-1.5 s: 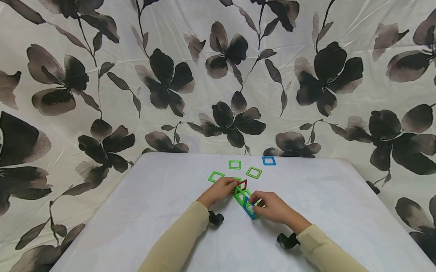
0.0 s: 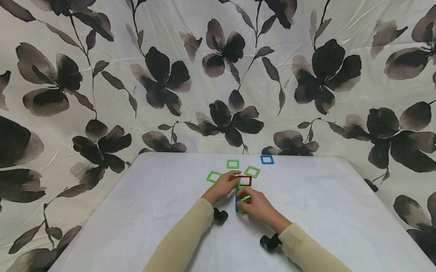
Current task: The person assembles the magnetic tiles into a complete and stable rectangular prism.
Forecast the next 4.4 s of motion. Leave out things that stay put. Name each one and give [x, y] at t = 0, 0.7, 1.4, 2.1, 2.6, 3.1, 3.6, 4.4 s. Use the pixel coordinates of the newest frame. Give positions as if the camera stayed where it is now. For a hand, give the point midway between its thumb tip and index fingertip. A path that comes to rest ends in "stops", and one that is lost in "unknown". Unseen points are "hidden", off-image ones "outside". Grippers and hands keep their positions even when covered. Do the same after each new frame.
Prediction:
right hand: [231, 198] [236, 191] [248, 178] [252, 169] [256, 166] [258, 166] [259, 166] [263, 171]

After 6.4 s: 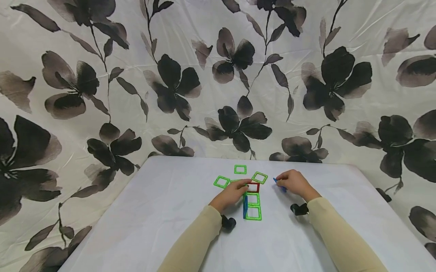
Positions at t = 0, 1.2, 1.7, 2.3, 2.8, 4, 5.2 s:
blue square magnetic tile: [280, 184] [272, 192] [267, 196] [263, 196] stops
right hand: [269, 181] [263, 184] [260, 188] [256, 188] [254, 187] [250, 187] [250, 186]

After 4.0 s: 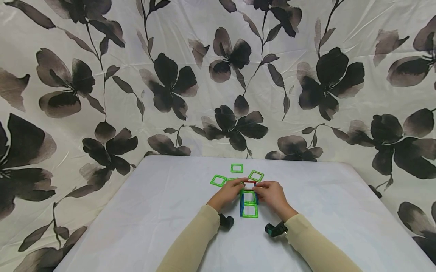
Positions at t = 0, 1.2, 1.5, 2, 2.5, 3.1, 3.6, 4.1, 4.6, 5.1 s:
right hand: [247, 186] [247, 184] [247, 185] [248, 183] [252, 181] [252, 181] [253, 178] [253, 180] [254, 183] [254, 186]

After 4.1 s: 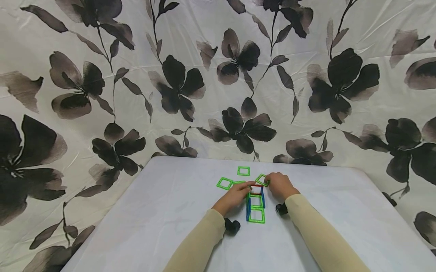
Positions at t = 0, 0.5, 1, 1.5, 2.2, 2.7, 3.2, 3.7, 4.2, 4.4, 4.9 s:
green and red square magnetic tile: [262, 180] [265, 182] [267, 186] [271, 191] [272, 194] [274, 200] [273, 207] [271, 210] [268, 212] [266, 212] [264, 212]
right hand: [260, 183] [261, 186] [262, 189] [263, 193] [264, 195] [264, 198] [264, 198] [262, 201] [260, 202] [259, 202] [256, 202]

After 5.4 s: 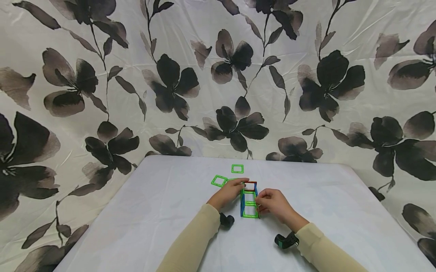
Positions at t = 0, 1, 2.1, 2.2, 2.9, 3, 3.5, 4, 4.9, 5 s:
blue square magnetic tile: [257, 192] [257, 192] [260, 197] [260, 197] [262, 198] [262, 198] [263, 199] [264, 202] stops
green and red square magnetic tile: [258, 209] [258, 209] [258, 210] [258, 210] [257, 211] [256, 211] [253, 209] [248, 207] [247, 202] [248, 202]
left hand: [240, 181] [241, 181] [242, 182] [242, 182] [239, 183] [239, 185] [235, 191] [233, 190] [237, 184] [238, 183]
right hand: [249, 198] [252, 194] [248, 179] [247, 180] [249, 182] [249, 182] [254, 183] [258, 184] [263, 186] [264, 186]

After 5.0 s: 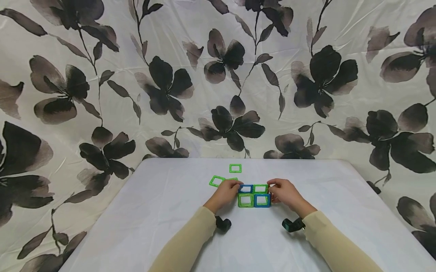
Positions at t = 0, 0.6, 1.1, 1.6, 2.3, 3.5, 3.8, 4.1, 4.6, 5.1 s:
green square magnetic tile: [217, 181] [217, 181] [217, 181] [217, 181] [217, 181] [219, 180] [222, 181] [222, 181] [226, 185] [229, 188]
left hand: [235, 183] [237, 183] [237, 183] [233, 179] [216, 177] [213, 181] [214, 182] [215, 183] [220, 185] [225, 187]

